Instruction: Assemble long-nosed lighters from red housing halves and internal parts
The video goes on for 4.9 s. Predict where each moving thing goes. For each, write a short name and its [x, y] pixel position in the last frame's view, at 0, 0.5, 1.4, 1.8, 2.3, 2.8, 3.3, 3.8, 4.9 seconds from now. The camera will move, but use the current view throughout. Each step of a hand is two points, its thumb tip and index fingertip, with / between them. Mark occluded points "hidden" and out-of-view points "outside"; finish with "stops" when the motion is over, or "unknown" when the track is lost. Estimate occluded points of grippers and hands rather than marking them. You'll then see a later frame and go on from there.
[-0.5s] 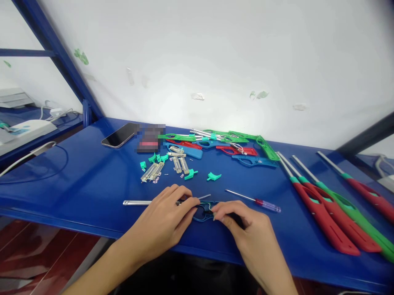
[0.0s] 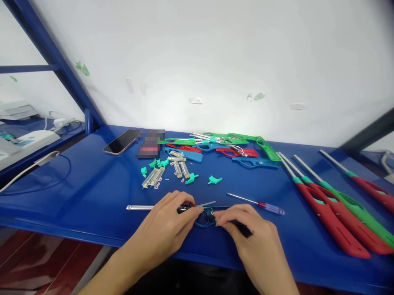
left hand: [193, 214]/[204, 210] [192, 214]/[205, 209] [189, 211]/[205, 209] [200, 221]/[204, 211] [198, 218]/[204, 211] [198, 218]/[203, 214] [197, 218]/[206, 211] [196, 218]/[209, 216] [198, 229]/[210, 224]
right hand: [225, 217]/[216, 225] [226, 216]/[216, 223] [224, 214]/[215, 222] [219, 212]/[211, 216] [217, 212]/[212, 209] [218, 211]/[214, 213] [217, 213]/[213, 214] [218, 212]/[213, 216] [223, 215]/[210, 215]

